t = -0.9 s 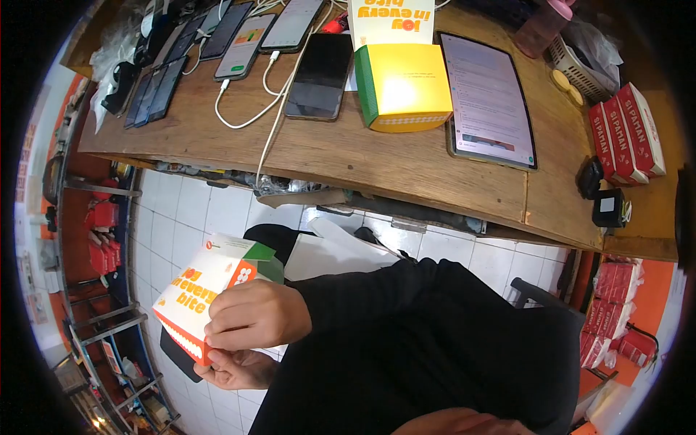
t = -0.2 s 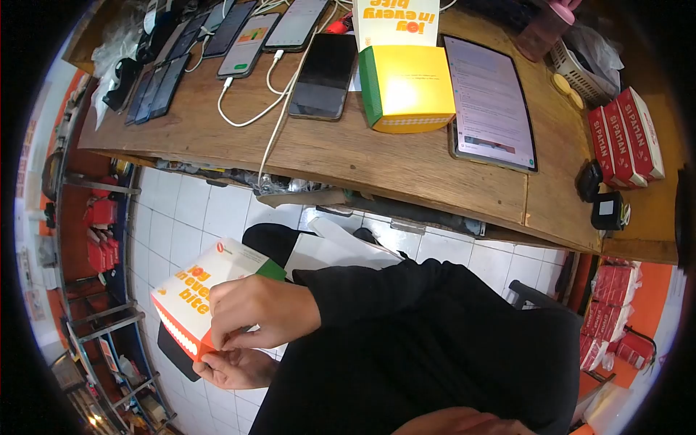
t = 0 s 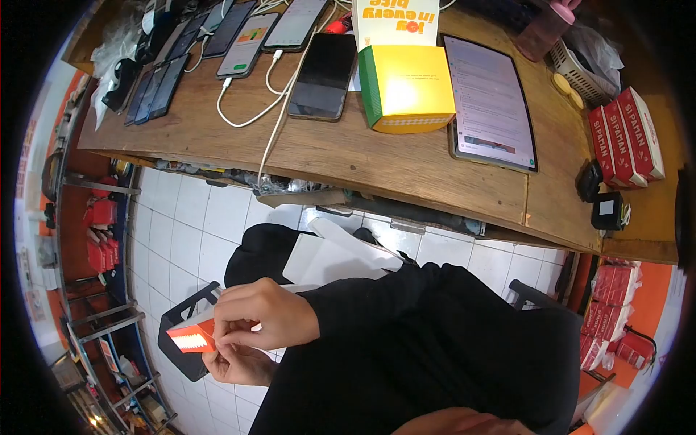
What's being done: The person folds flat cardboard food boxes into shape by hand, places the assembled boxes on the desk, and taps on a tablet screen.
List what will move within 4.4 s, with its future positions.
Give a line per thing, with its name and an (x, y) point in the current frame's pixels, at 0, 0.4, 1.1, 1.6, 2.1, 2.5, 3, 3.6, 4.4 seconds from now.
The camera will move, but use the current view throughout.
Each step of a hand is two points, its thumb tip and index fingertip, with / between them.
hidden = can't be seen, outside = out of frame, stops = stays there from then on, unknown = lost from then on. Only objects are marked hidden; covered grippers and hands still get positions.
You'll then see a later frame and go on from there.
white, orange and green cardboard food box: (201, 326) (199, 306) (206, 332) (208, 332) (207, 328) (188, 328) (214, 326) (229, 349) (236, 357)
left hand: (213, 345)/(213, 340) (204, 357)/(193, 338) (219, 340)/(212, 333) (222, 351)/(218, 342) (208, 363)/(196, 342) (191, 392)/(179, 376) (211, 341)/(209, 320) (245, 320)/(231, 312) (239, 336)/(219, 321)
right hand: (232, 349)/(231, 339) (229, 354)/(229, 343) (224, 336)/(226, 328) (227, 349)/(229, 342) (226, 366)/(207, 355) (238, 311)/(206, 294) (233, 319)/(210, 315) (233, 316)/(219, 307) (235, 324)/(225, 325)

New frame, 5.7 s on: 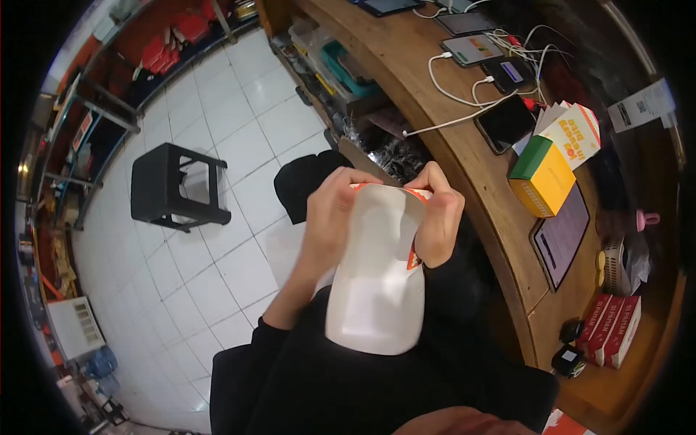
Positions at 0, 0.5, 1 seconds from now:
white, orange and green cardboard food box: (377, 266) (339, 217) (293, 234)
left hand: (367, 188)/(370, 186) (311, 145)/(284, 169) (233, 184)/(229, 199)
right hand: (413, 183)/(414, 188) (496, 68)/(501, 55) (512, 71)/(517, 68)

